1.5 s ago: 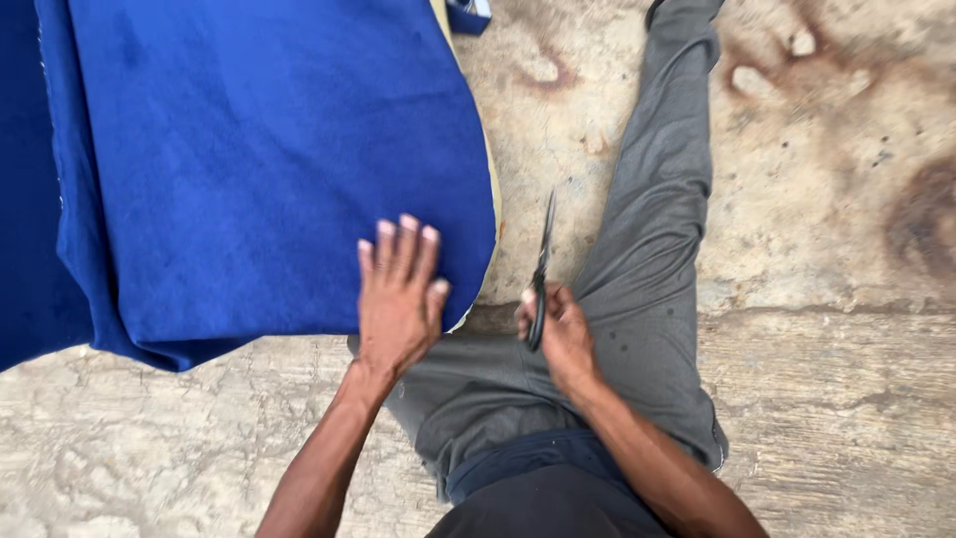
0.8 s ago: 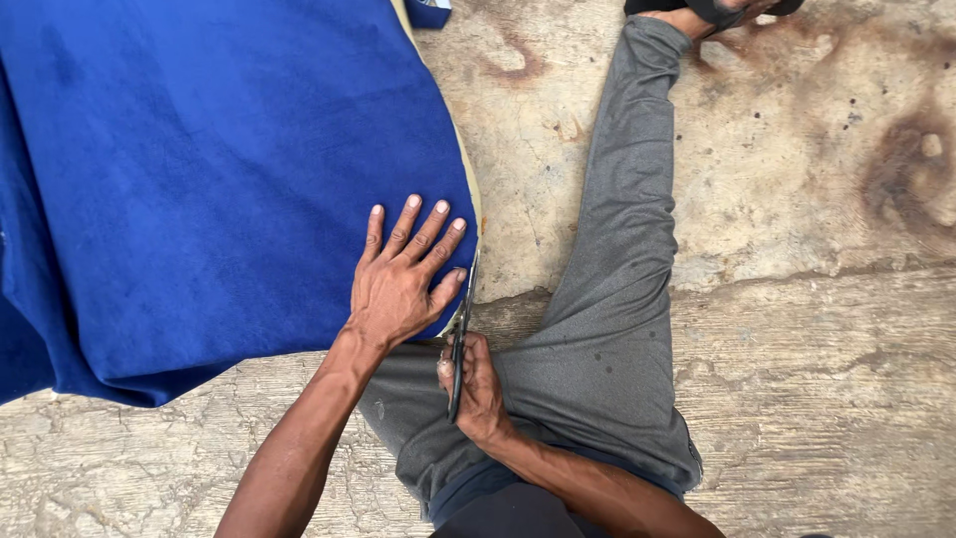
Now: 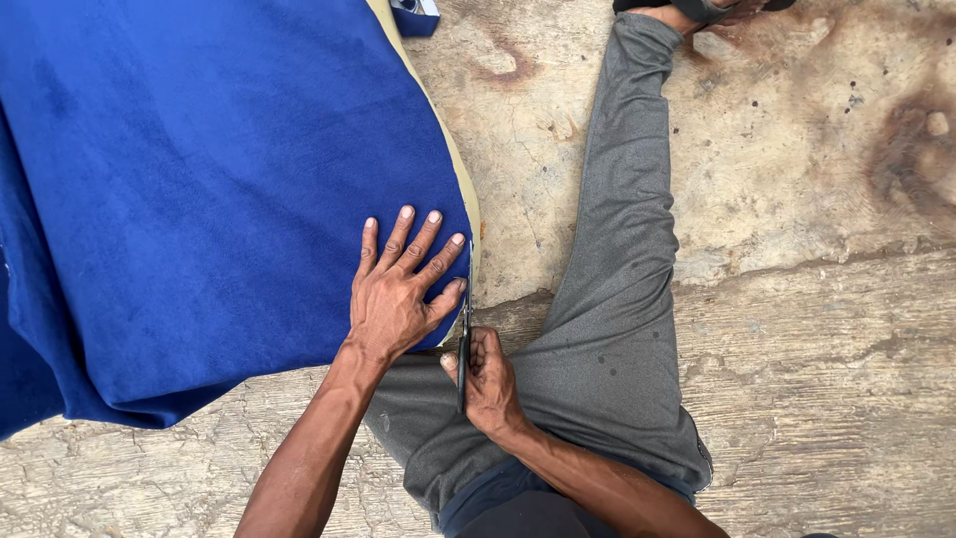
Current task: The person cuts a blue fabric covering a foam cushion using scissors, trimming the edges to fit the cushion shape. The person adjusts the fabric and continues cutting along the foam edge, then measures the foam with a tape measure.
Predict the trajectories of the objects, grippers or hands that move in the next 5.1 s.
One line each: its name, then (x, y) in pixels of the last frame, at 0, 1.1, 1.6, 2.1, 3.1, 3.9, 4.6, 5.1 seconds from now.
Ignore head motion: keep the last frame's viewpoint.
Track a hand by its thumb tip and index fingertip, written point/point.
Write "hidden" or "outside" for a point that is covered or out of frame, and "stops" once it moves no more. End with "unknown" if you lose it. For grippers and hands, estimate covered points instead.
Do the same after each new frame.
black-handled scissors: (466, 332) (468, 310) (475, 310) (481, 299) (604, 295) (551, 246) (553, 240) (545, 242)
left hand: (460, 286)/(461, 240) (454, 290)/(456, 248) (455, 290)/(456, 250) (455, 290)/(456, 249) (416, 320)/(435, 310) (417, 319)/(439, 304) (415, 321)/(440, 300) (417, 317)/(442, 297)
right hand: (441, 356)/(459, 342) (448, 342)/(471, 321) (454, 333)/(473, 310) (466, 321)/(477, 314) (622, 326)/(616, 298) (577, 281)/(569, 242) (583, 272)/(566, 233) (571, 273)/(557, 233)

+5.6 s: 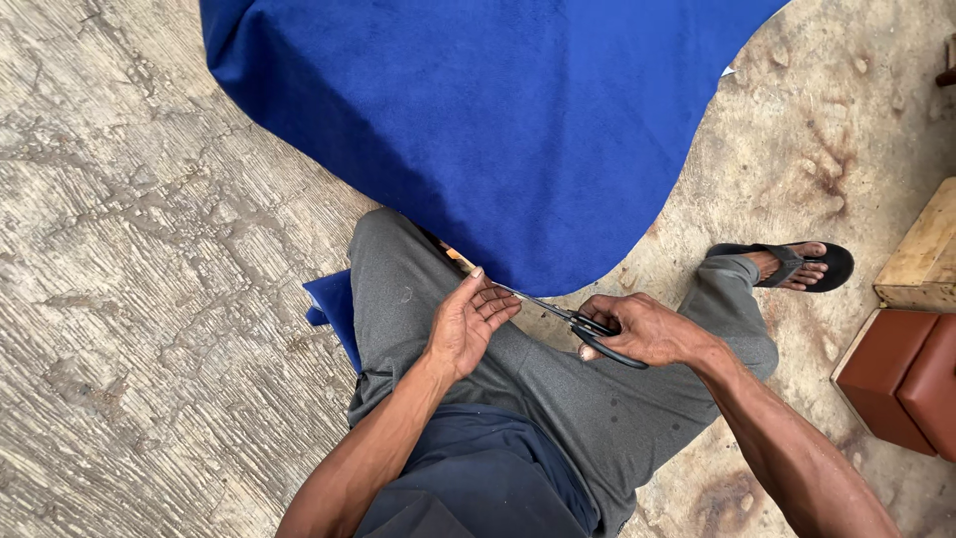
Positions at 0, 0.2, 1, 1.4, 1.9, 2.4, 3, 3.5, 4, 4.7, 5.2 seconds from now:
black-handled scissors: (580, 323) (581, 322) (582, 321) (582, 321) (668, 428) (783, 322) (901, 276) outside outside outside outside
left hand: (476, 270)/(496, 283) (481, 270)/(497, 282) (476, 267)/(477, 280) (474, 266)/(476, 277) (486, 314)/(482, 324) (636, 103)/(634, 47) (653, 329)/(621, 314) (742, 146)/(701, 166) outside outside outside
right hand: (579, 356)/(586, 330) (582, 355)/(590, 331) (587, 355)/(590, 329) (586, 355)/(593, 335) (671, 464)/(657, 410) (777, 344)/(758, 329) unknown

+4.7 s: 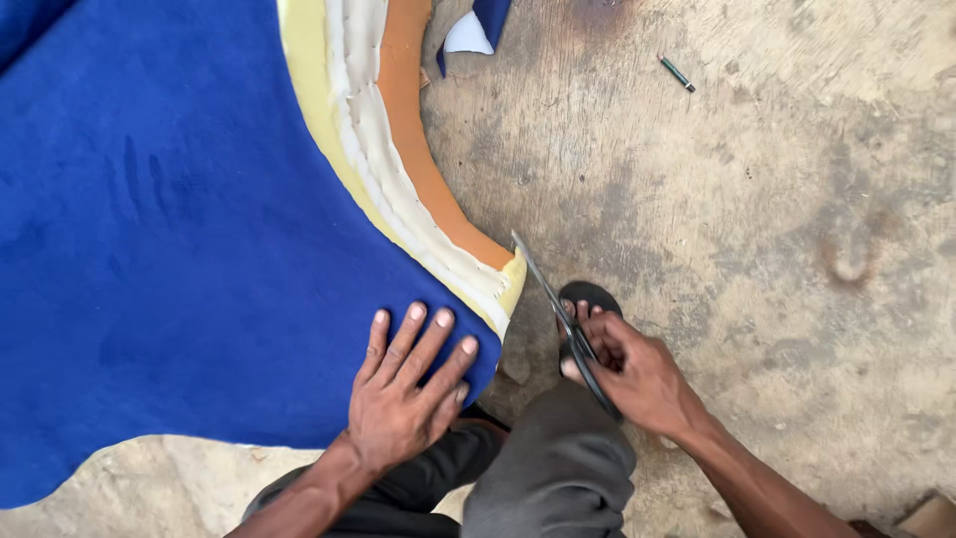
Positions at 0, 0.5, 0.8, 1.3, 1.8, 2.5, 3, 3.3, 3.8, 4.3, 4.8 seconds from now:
black-handled scissors: (572, 332) (533, 387) (546, 391) (572, 383) (558, 368) (556, 350) (528, 340) (521, 333) (520, 329) (498, 325) (494, 325)
left hand: (459, 386)/(467, 339) (470, 370)/(488, 342) (478, 369)/(497, 338) (487, 382)/(505, 348) (487, 382)/(505, 351) (489, 396)/(508, 358) (486, 403)/(507, 365) (488, 408)/(508, 370) (495, 408)/(512, 380) (498, 425)/(516, 399) (484, 441)/(522, 414)
right hand: (568, 371)/(581, 347) (524, 444)/(541, 387) (528, 433)/(558, 371) (566, 438)/(572, 393) (549, 424)/(563, 374) (555, 409)/(564, 366) (529, 405)/(535, 331) (516, 399)/(528, 331) (522, 390)/(527, 325) (503, 391)/(517, 317) (497, 379)/(514, 324)

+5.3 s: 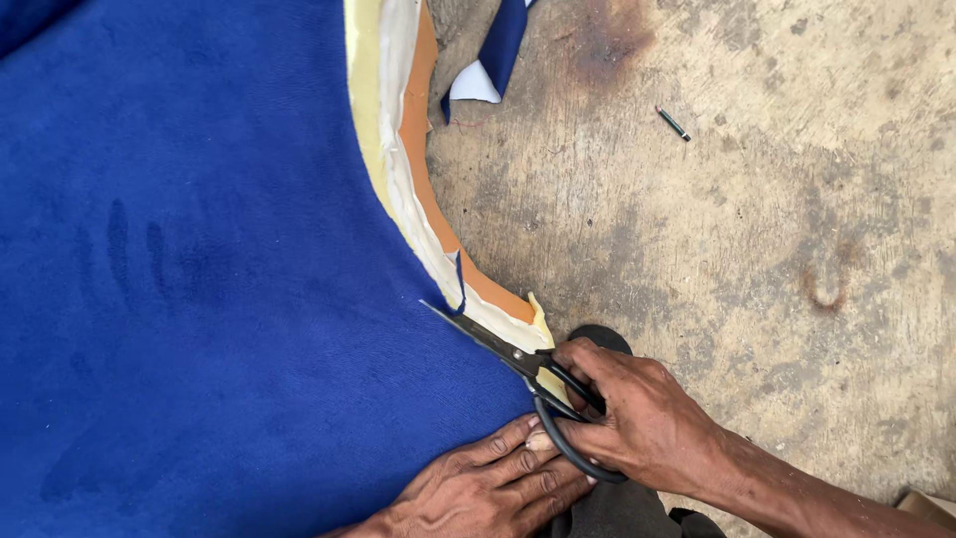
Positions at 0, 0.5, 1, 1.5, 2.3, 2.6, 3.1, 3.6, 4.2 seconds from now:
black-handled scissors: (530, 366) (520, 345) (511, 335) (492, 322) (467, 301) (458, 293) (453, 285) (447, 279) (541, 272)
left hand: (533, 522)/(588, 483) (545, 508)/(591, 470) (550, 510)/(586, 468) (550, 510)/(584, 473) (547, 506)/(582, 471) (545, 506)/(581, 472) (546, 507)/(584, 471) (545, 511)/(582, 470) (546, 501)/(589, 471)
right hand: (547, 427)/(550, 366) (520, 418)/(535, 348) (497, 412)/(526, 335) (483, 401)/(512, 326) (460, 384)/(494, 316) (453, 375)/(487, 315) (437, 361)/(476, 306) (432, 353)/(470, 301) (514, 287)/(529, 270)

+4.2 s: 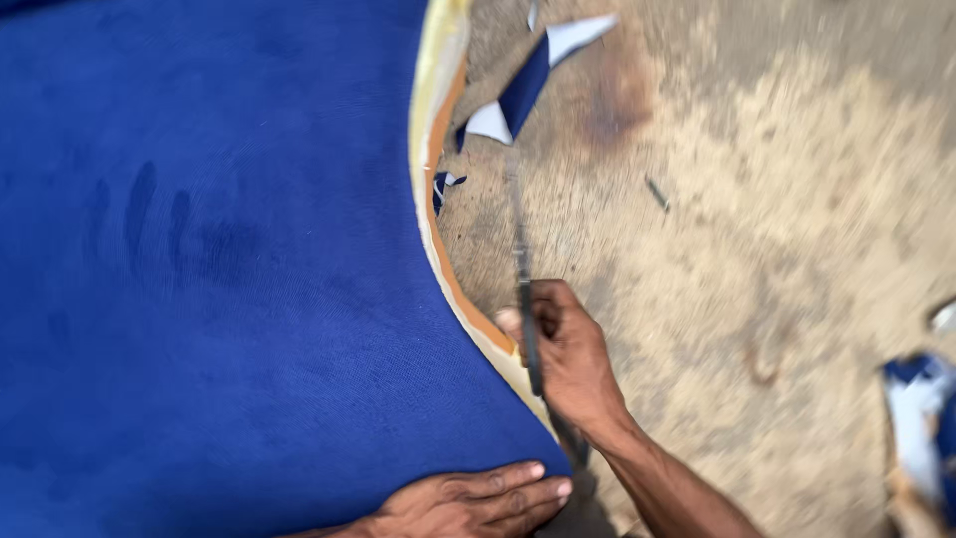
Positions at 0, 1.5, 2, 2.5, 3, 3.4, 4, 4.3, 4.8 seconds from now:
black-handled scissors: (526, 306) (619, 303) (604, 312) (612, 299) (612, 299) (612, 299) (612, 299) (614, 291) (607, 327)
large blue upholstery fabric: (224, 284) (224, 284) (224, 284) (147, 269) (155, 216) (119, 192) (152, 198) (150, 191) (130, 183)
left hand: (504, 532)/(549, 506) (601, 503)/(624, 453) (497, 405)/(446, 331) (287, 113)/(231, 38) outside outside outside outside outside
right hand: (509, 316)/(521, 303) (596, 341)/(597, 323) (588, 292)/(593, 274) (538, 246)/(534, 222) (541, 15)/outside outside (588, 0)/outside (612, 294)/(628, 279) (592, 353)/(622, 322)

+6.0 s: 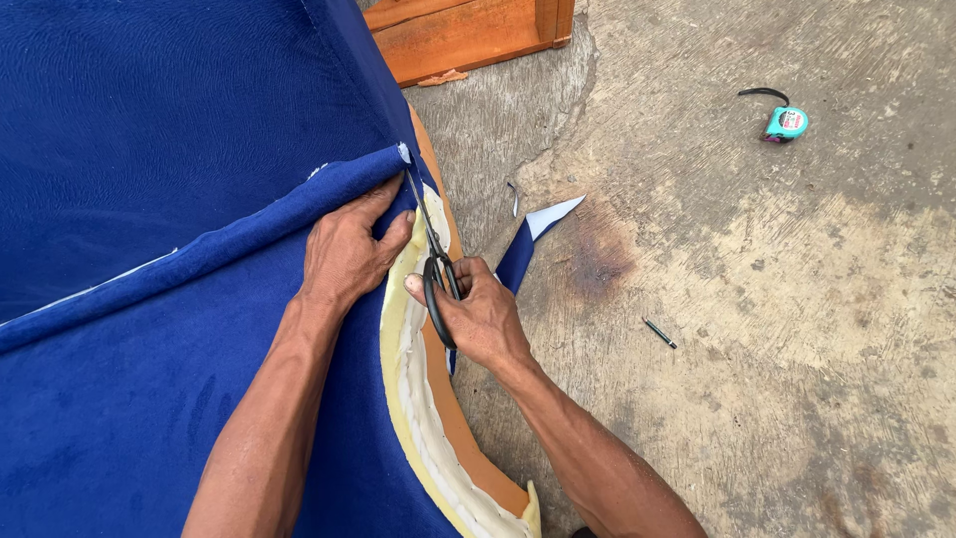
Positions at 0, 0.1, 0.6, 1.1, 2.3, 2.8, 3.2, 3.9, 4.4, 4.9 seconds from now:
black-handled scissors: (436, 259) (439, 260) (438, 252) (436, 249) (431, 230) (429, 226) (430, 224) (431, 227) (431, 226) (498, 255)
large blue upholstery fabric: (202, 381) (201, 382) (204, 375) (201, 369) (190, 372) (187, 375) (187, 375) (185, 374) (190, 377) (153, 426)
left hand: (410, 217)/(399, 171) (411, 218)/(398, 170) (409, 221)/(399, 172) (406, 223)/(402, 177) (395, 228)/(396, 177) (395, 228)/(396, 177) (395, 230)/(395, 177) (396, 231)/(397, 177) (397, 230)/(398, 178) (424, 202)/(420, 172)
right hand: (410, 285)/(449, 282) (413, 290)/(447, 286) (413, 285)/(445, 279) (410, 278)/(440, 275) (407, 266)/(436, 249) (408, 266)/(435, 242) (407, 267)/(435, 235) (409, 266)/(433, 239) (413, 264)/(434, 241) (493, 270)/(515, 271)

